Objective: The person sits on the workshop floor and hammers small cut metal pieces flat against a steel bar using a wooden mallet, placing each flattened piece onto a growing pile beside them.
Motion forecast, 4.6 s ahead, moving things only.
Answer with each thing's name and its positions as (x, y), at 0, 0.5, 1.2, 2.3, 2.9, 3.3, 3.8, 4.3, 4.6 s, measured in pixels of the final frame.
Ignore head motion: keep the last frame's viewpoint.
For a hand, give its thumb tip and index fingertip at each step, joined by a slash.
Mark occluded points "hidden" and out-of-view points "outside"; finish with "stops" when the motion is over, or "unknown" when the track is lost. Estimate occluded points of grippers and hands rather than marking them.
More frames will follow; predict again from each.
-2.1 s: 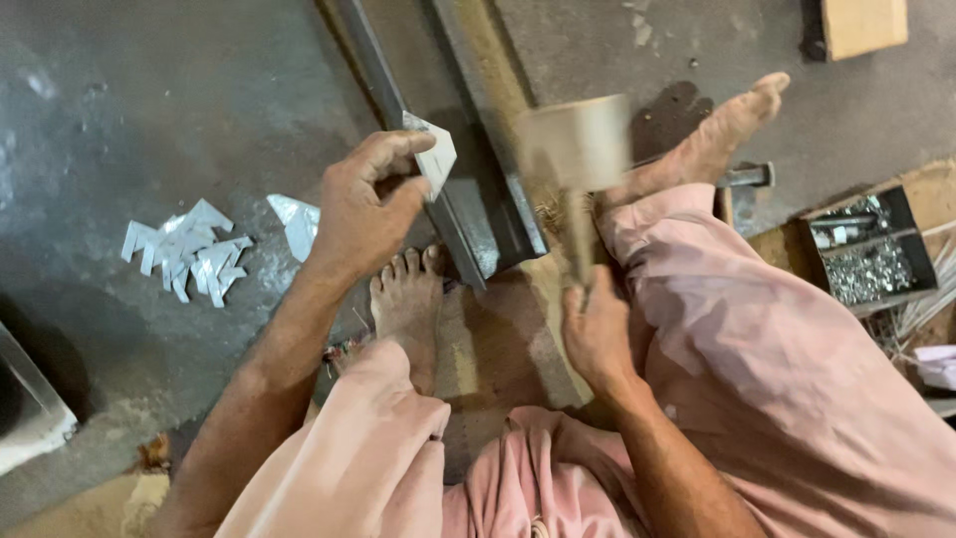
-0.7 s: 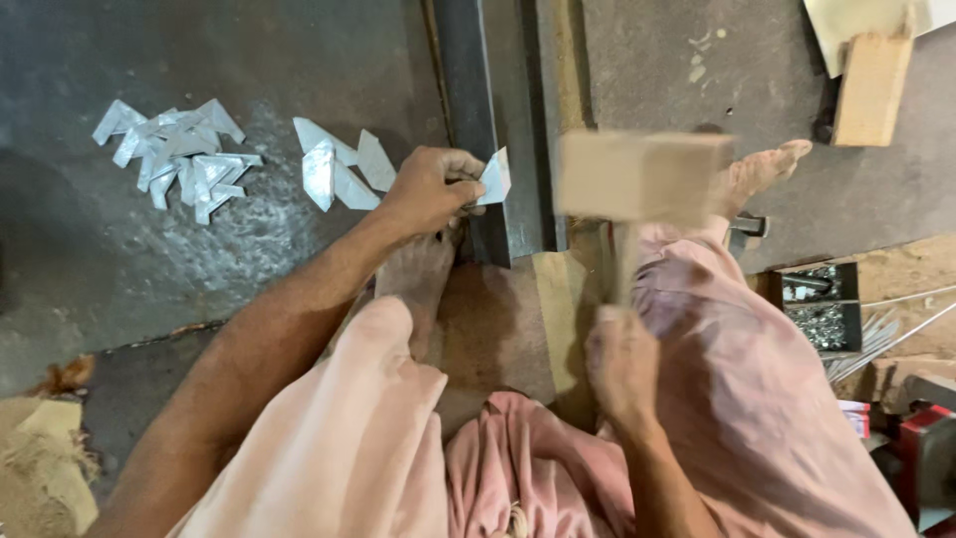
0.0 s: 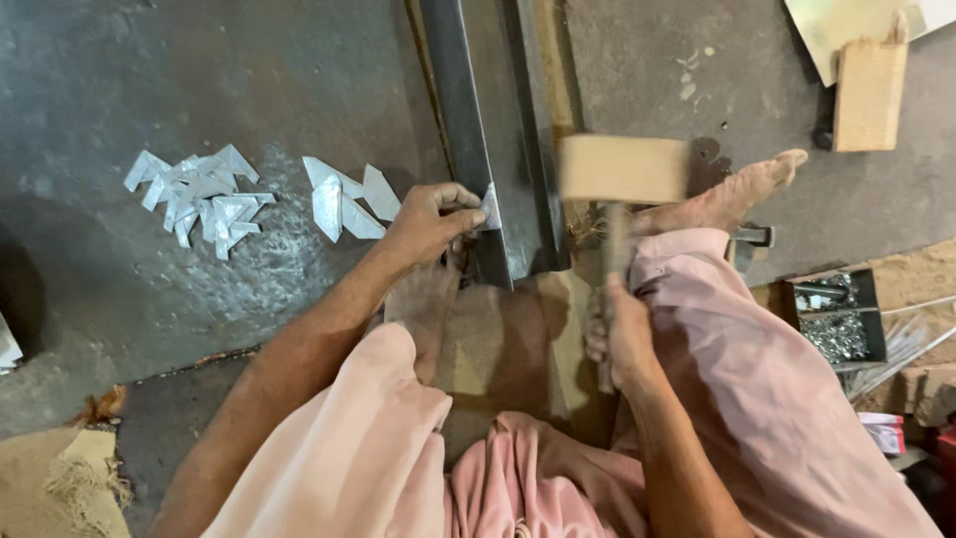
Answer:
wooden mallet: (623, 169) (751, 177) (739, 230) (548, 218) (554, 213) (557, 210) (562, 205) (831, 256) (829, 134)
cut sheet-metal piece: (490, 208) (509, 199) (533, 214) (177, 191) (229, 162) stops
cut sheet-metal piece: (327, 208) (327, 208) (327, 208) (327, 208) (327, 208) (380, 192) (460, 167) (475, 170) (476, 171)
left hand: (480, 217)/(480, 212) (473, 218)/(486, 192) (503, 210)/(505, 201) (430, 249)/(432, 230) (331, 203)/(333, 197) (336, 205)/(337, 198) (455, 160)/(463, 168) (467, 165)/(473, 168) (467, 165)/(473, 170)
right hand: (611, 273)/(592, 308) (694, 323)/(667, 347) (641, 338)/(640, 338) (555, 331)/(563, 332) unknown

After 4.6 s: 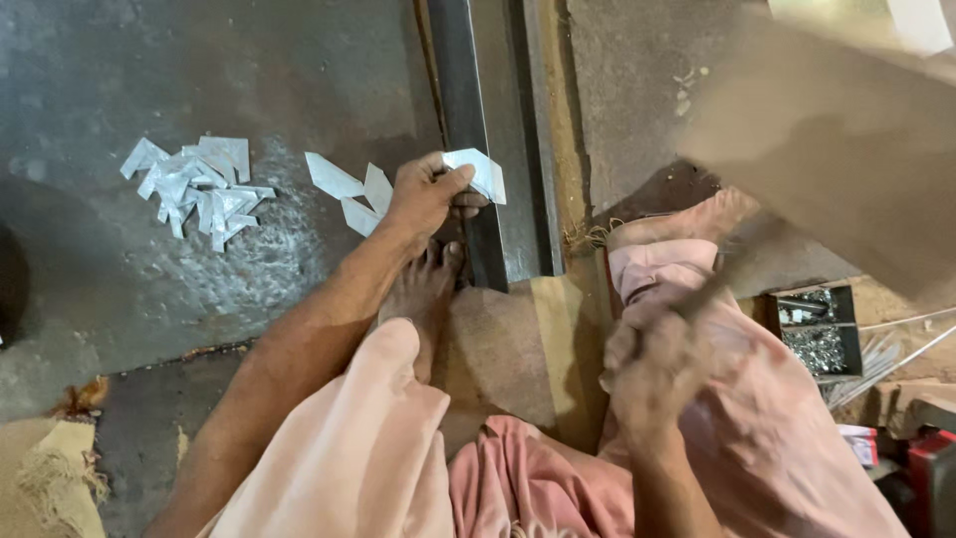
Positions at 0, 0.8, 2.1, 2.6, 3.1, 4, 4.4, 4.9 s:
wooden mallet: (829, 149) (630, 164) (683, 190) (647, 189) (591, 192) (865, 218) (849, 268) (629, 172)
cut sheet-metal piece: (478, 173) (479, 175) (547, 184) (563, 184) (490, 178) (489, 202) stops
left hand: (469, 167)/(474, 173) (470, 170)/(467, 184) (513, 182)/(514, 174) (533, 177)/(544, 168) (475, 196)/(487, 151) (483, 212)/(488, 199) (478, 211)/(480, 197) (481, 213)/(478, 207)
right hand: (654, 321)/(620, 333) (615, 282)/(592, 303) (600, 305)/(596, 307) (597, 315)/(597, 316) (582, 314)/(587, 317) (709, 357)/(662, 360) (699, 333)/(655, 343) (602, 284)/(584, 318)

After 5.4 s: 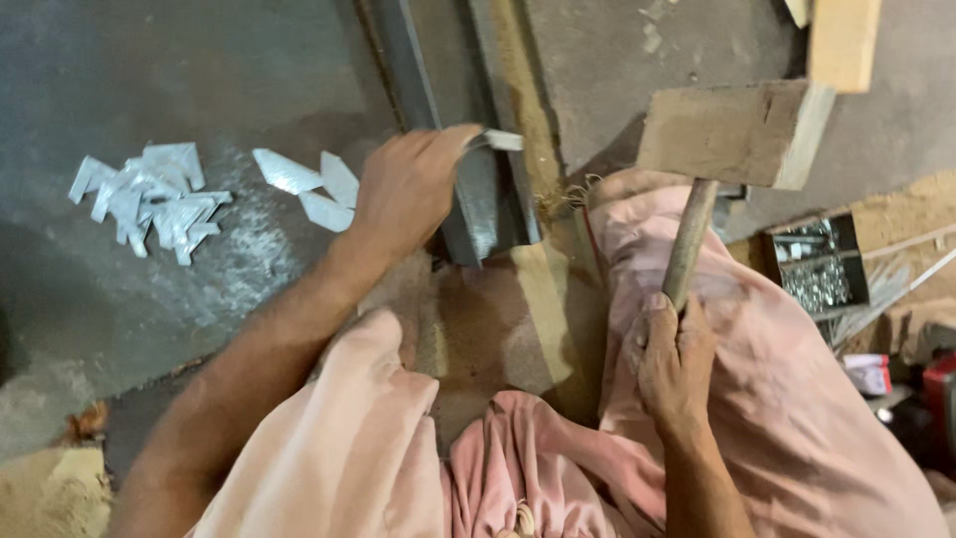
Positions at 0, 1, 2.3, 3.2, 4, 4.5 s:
wooden mallet: (732, 134) (567, 161) (553, 162) (506, 129) (651, 90) (594, 133)
cut sheet-metal piece: (499, 140) hidden (148, 175) stops
cut sheet-metal piece: (285, 172) (285, 172) (422, 137) (419, 133) (428, 139) (433, 85)
left hand: (454, 155)/(474, 130) (480, 159)/(477, 152) (411, 134)/(412, 146) (418, 138)/(422, 149) (421, 142)/(420, 149) (439, 105)/(447, 104)
right hand: (661, 296)/(647, 314) (578, 292)/(588, 292) (557, 297)/(556, 314) (533, 286)/(546, 269) (599, 223)/(570, 264) (584, 265)/(568, 294)

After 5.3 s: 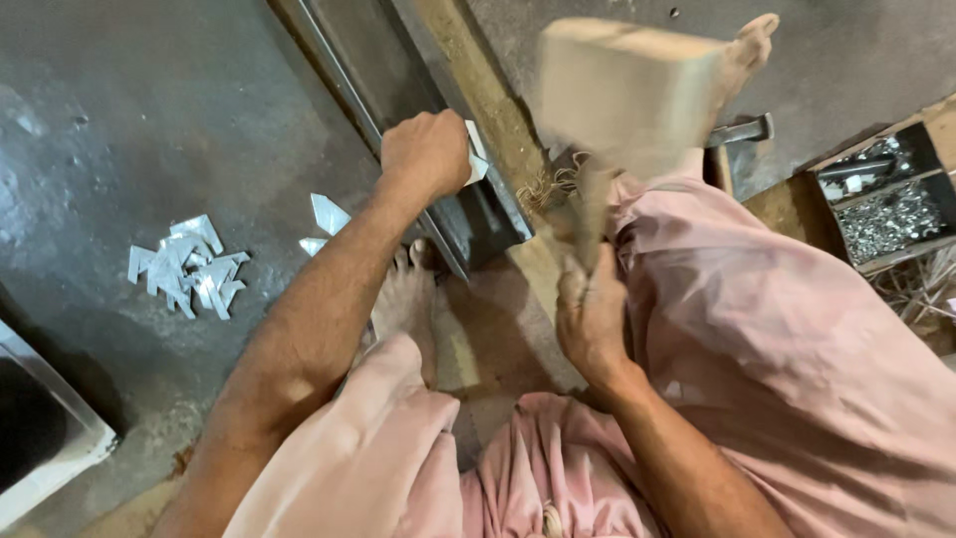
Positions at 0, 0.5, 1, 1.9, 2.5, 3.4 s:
wooden mallet: (627, 97) (582, 113) (530, 134) (519, 102) (693, 34) (753, 91)
cut sheet-metal piece: (475, 154) (485, 148) (410, 206) (427, 190) (434, 185) (438, 190)
left hand: (450, 153)/(449, 146) (461, 164)/(470, 149) (407, 206)/(413, 174) (420, 204)/(433, 206) (423, 199)/(438, 199) (423, 209)/(428, 207)
right hand: (578, 261)/(576, 253) (577, 269)/(584, 267) (558, 275)/(574, 277) (557, 271)/(568, 283) (630, 270)/(634, 273) (626, 261)/(597, 294)

